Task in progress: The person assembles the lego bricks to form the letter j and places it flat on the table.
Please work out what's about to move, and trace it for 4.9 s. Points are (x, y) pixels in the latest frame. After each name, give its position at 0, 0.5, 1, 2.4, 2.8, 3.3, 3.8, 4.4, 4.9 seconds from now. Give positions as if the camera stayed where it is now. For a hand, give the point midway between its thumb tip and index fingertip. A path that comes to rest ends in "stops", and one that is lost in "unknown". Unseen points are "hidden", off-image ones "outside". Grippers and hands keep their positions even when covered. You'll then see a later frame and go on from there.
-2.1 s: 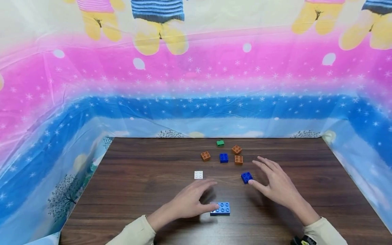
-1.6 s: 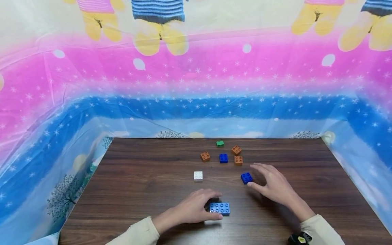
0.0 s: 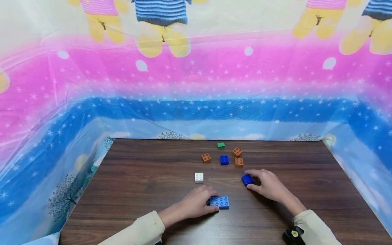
light blue 2x4 brick: (219, 202) (219, 197) (219, 190) stops
dark blue 2x2 brick: (247, 180) (248, 180) (247, 178) (231, 184) stops
left hand: (215, 199) (215, 193) (216, 185) stops
right hand: (239, 176) (239, 177) (238, 175) (223, 182) stops

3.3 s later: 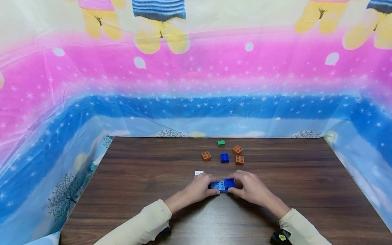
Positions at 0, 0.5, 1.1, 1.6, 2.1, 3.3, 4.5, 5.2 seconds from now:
left hand: (217, 182) (217, 182) (217, 182) (217, 182) (217, 182) (201, 169) (199, 172) (200, 173)

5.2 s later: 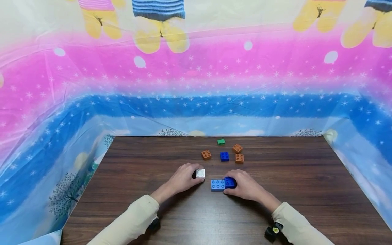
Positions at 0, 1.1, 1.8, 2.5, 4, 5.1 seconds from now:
white 2x2 brick: (200, 174) (210, 181) (211, 182) (211, 181) (213, 182) hidden
left hand: (200, 172) (209, 180) (210, 180) (210, 179) (219, 181) (223, 181)
right hand: (219, 182) (218, 182) (218, 182) (218, 182) (225, 177) (234, 156)

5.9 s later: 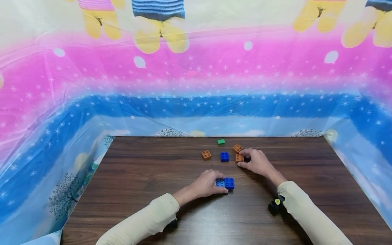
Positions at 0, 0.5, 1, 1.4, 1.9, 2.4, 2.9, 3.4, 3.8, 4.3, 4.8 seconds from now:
orange 2x2 brick: (239, 159) (240, 158) (240, 159) (239, 160) (237, 162) (235, 167) (232, 173) (231, 178) stops
right hand: (233, 156) (233, 156) (233, 157) (231, 158) (228, 161) (228, 166) (225, 172) (223, 176) stops

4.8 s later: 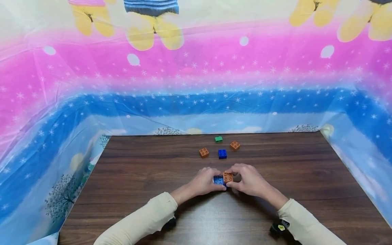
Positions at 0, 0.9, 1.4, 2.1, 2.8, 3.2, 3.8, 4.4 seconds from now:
right hand: (220, 176) (220, 176) (223, 164) (221, 151) (218, 150) stops

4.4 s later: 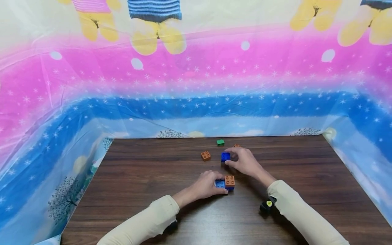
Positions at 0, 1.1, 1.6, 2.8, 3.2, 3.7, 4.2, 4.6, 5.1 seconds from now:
dark blue 2x2 brick: (225, 157) (228, 165) (229, 173) (230, 177) stops
right hand: (220, 155) (222, 163) (223, 170) (224, 174) (224, 174) (224, 175) (224, 176) (224, 177) (224, 173)

